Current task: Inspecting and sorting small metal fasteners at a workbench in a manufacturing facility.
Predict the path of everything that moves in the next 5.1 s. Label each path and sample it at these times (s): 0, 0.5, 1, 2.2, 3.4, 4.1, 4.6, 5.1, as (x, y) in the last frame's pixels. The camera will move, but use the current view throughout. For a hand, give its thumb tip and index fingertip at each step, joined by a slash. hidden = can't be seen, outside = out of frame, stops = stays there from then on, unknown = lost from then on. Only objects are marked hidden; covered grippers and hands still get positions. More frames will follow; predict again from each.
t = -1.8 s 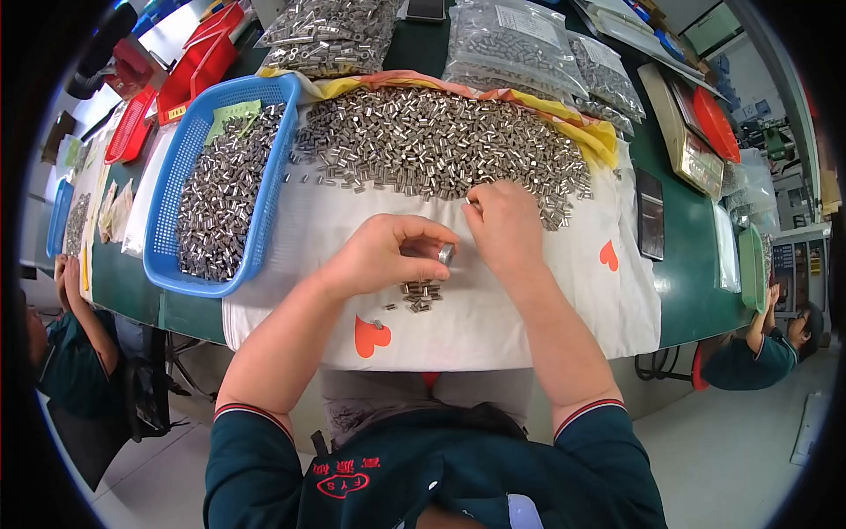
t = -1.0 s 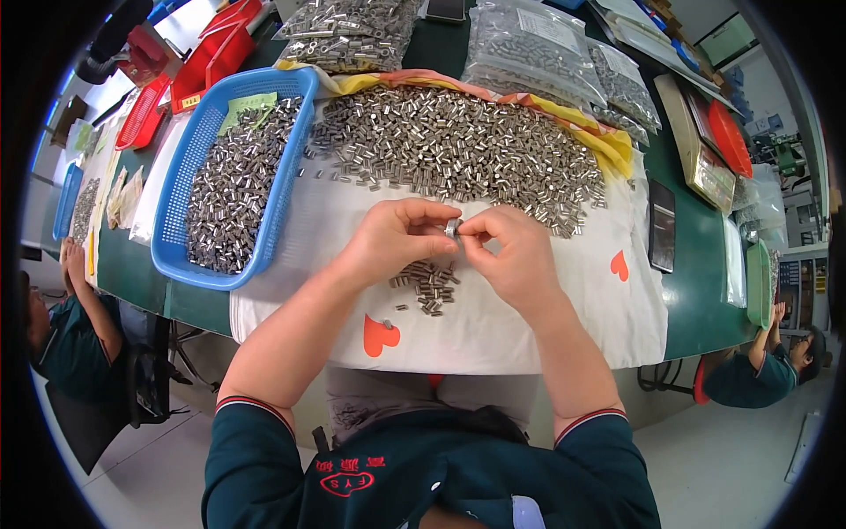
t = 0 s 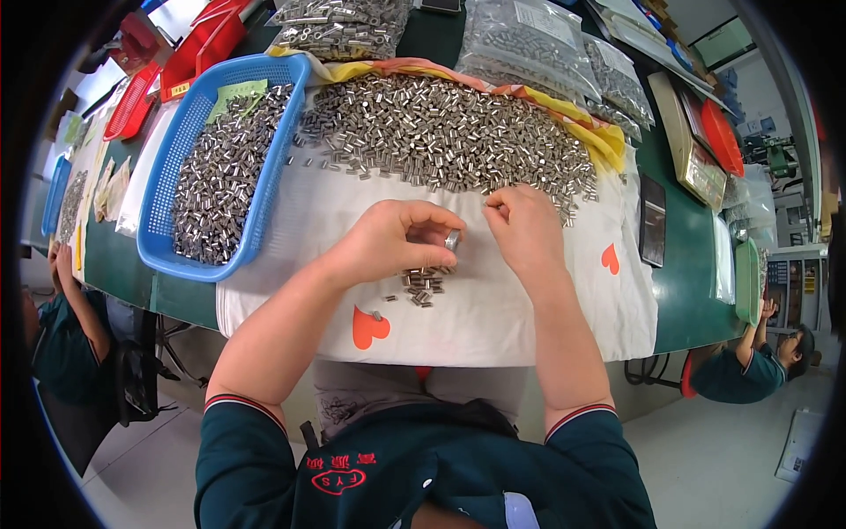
metal ring gauge: (452, 241) (444, 220) (443, 235) (452, 212) (452, 239) (449, 217) (452, 240) (452, 230)
small metal sleeve: (485, 202) (453, 223) (451, 233) hidden hidden hidden hidden hidden
left hand: (449, 264)/(457, 235) (443, 235)/(448, 205) (446, 250)/(450, 221) (452, 230)/(451, 202) (451, 264)/(459, 233) (443, 234)/(452, 204) (446, 255)/(455, 225) (451, 249)/(461, 221)
right hand: (491, 209)/(496, 210) (462, 229)/(462, 221) (464, 235)/(464, 225) (469, 220)/(469, 212) (509, 222)/(512, 212) (465, 226)/(463, 214) (470, 231)/(472, 220) (494, 206)/(496, 200)

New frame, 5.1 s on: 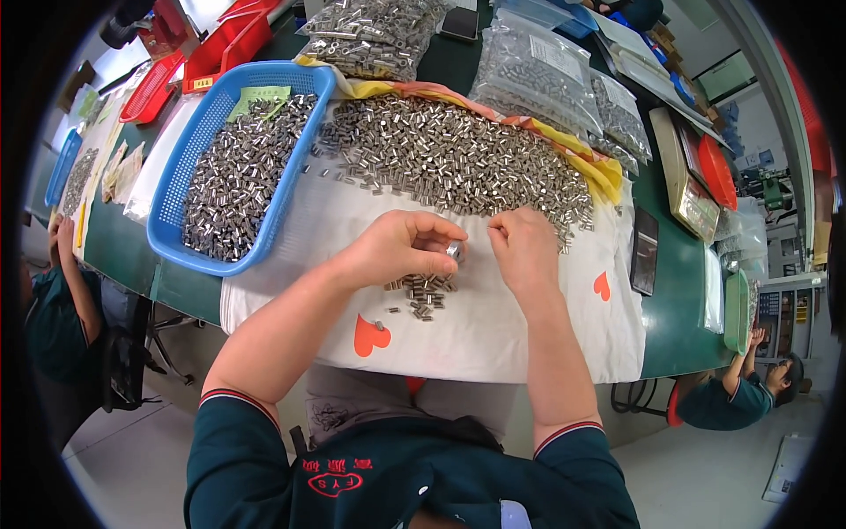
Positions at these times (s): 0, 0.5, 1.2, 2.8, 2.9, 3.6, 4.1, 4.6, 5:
small metal sleeve: (490, 225) (459, 239) hidden hidden hidden hidden hidden hidden hidden
small metal sleeve: hidden hidden hidden hidden hidden (493, 232) (457, 242) hidden hidden
left hand: (452, 268)/(463, 243) (448, 251)/(455, 223) (452, 268)/(461, 240) (450, 256)/(454, 230) (450, 257)/(454, 231) (449, 269)/(459, 242) (446, 258)/(456, 230) (448, 277)/(457, 250) (448, 261)/(457, 233)
right hand: (494, 230)/(496, 225) (467, 247)/(466, 238) (482, 247)/(481, 239) (469, 248)/(469, 239) (470, 249)/(470, 239) (499, 236)/(503, 236) (465, 251)/(466, 242) (485, 244)/(486, 235) (502, 231)/(503, 226)

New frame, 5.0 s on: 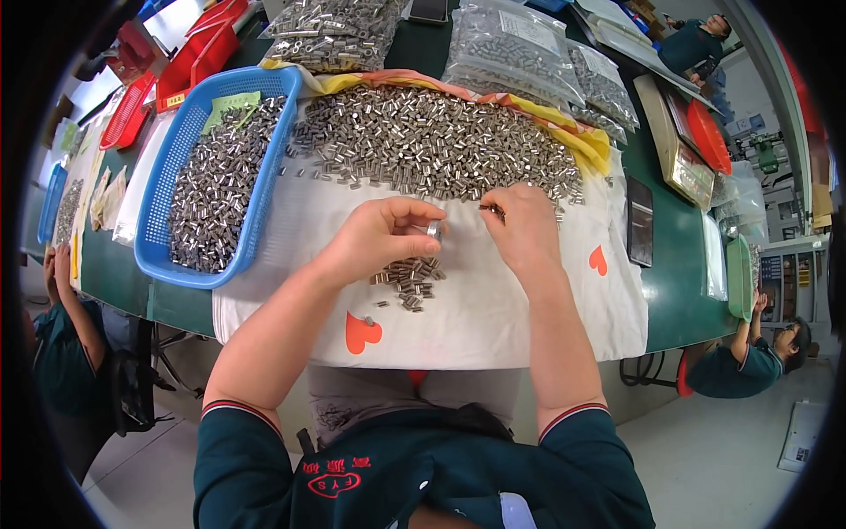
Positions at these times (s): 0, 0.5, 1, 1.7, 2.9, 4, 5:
metal ring gauge: (434, 230) (433, 231) (438, 227) (446, 262) (434, 220) (435, 228) (446, 264)
left hand: (435, 249)/(442, 219) (430, 248)/(442, 216) (434, 245)/(440, 215) (437, 277)/(451, 246) (428, 240)/(435, 208) (432, 249)/(441, 217) (441, 284)/(453, 253)
right hand: (490, 212)/(491, 207) (478, 216)/(480, 214) (452, 234)/(454, 229) (480, 209)/(480, 200) (448, 231)/(451, 223) (460, 235)/(459, 230) (478, 210)/(481, 201)

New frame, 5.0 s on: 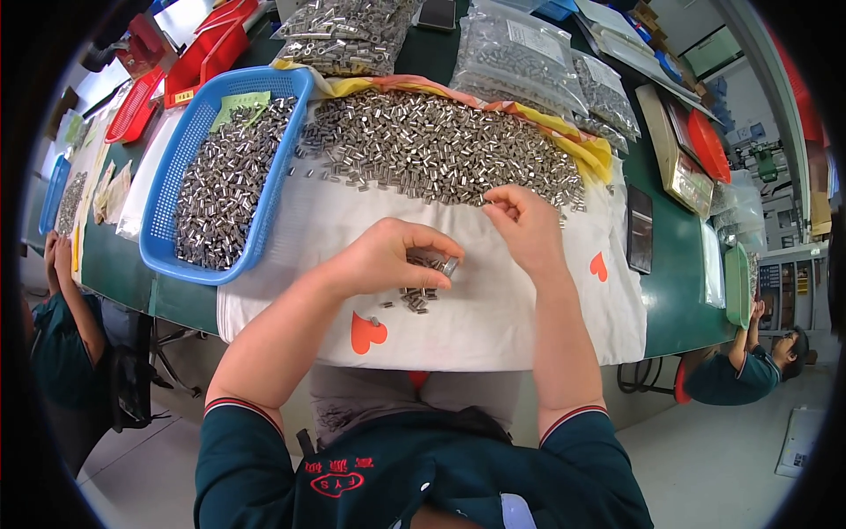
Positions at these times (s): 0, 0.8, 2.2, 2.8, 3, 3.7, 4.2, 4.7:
metal ring gauge: (449, 267) (438, 228) (443, 229) (444, 235) (445, 255) (438, 228) (438, 230) (448, 256)
small metal sleeve: (486, 201) (446, 229) hidden hidden hidden hidden hidden hidden
left hand: (444, 287)/(456, 257) (436, 245)/(444, 214) (440, 245)/(448, 217) (442, 251)/(448, 222) (441, 269)/(450, 239) (439, 243)/(445, 217) (433, 247)/(440, 217) (445, 277)/(454, 248)
right hand: (481, 215)/(484, 207) (457, 236)/(455, 229) (463, 233)/(463, 228) (458, 241)/(460, 233) (483, 222)/(484, 215) (471, 225)/(472, 220) (455, 240)/(457, 232) (485, 205)/(486, 196)

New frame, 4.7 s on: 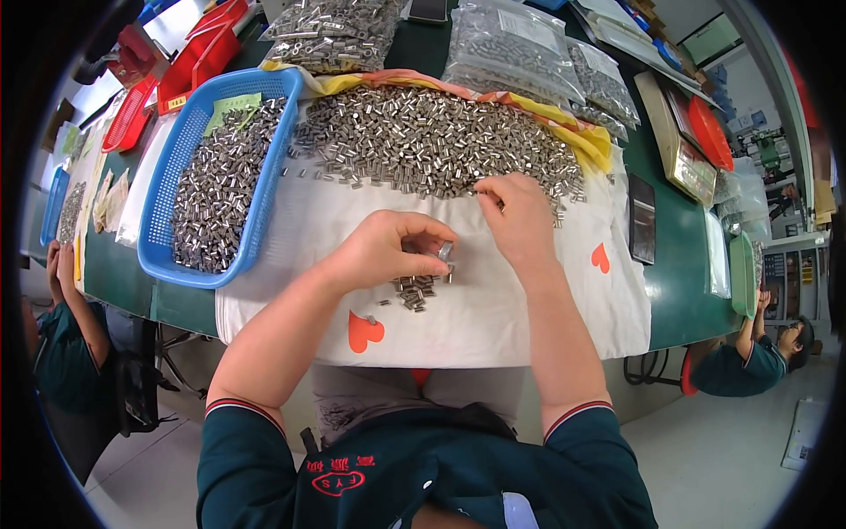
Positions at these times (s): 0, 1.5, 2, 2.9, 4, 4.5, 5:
metal ring gauge: (444, 251) (439, 242) (434, 227) (434, 234) (433, 223) (433, 225) (441, 254)
left hand: (441, 273)/(451, 243) (437, 257)/(443, 228) (430, 247)/(439, 216) (433, 251)/(440, 220) (430, 238)/(437, 208) (429, 242)/(436, 211) (437, 273)/(447, 243)
right hand: (482, 198)/(482, 188) (467, 228)/(466, 220) (473, 208)/(471, 200) (454, 234)/(454, 224) (451, 233)/(449, 222) (448, 233)/(452, 226) (483, 201)/(488, 201)

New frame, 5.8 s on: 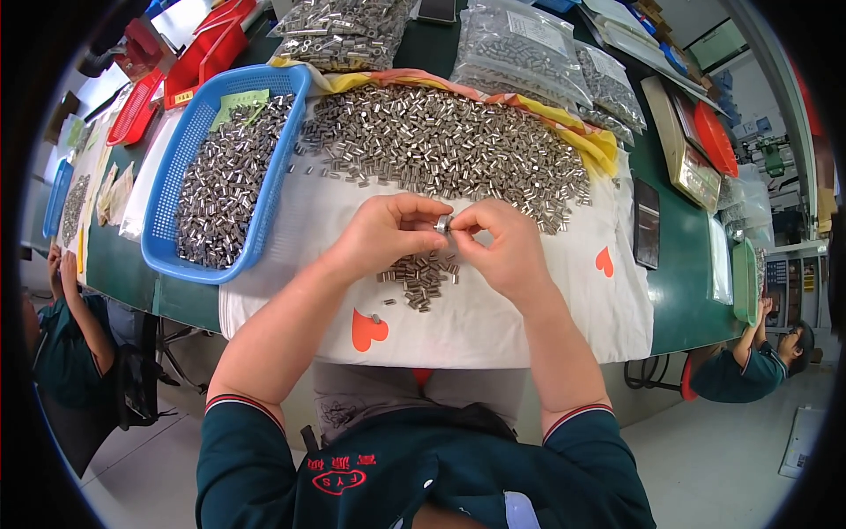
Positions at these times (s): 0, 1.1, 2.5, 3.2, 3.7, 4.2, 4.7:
metal ring gauge: (443, 225) (450, 240) (432, 235) (449, 223) (449, 224) (452, 237) (457, 248)
small metal sleeve: hidden hidden hidden (462, 209) (456, 226) (459, 235) hidden
left hand: (439, 242)/(447, 211) (448, 259)/(455, 231) (429, 251)/(431, 224) (442, 237)/(455, 210) (444, 240)/(456, 210) (449, 254)/(460, 225) (451, 268)/(462, 241)
right hand: (461, 232)/(464, 227) (476, 204)/(483, 202) (451, 286)/(453, 277) (471, 217)/(467, 204) (463, 235)/(466, 225) (470, 242)/(470, 233) (483, 210)/(480, 202)

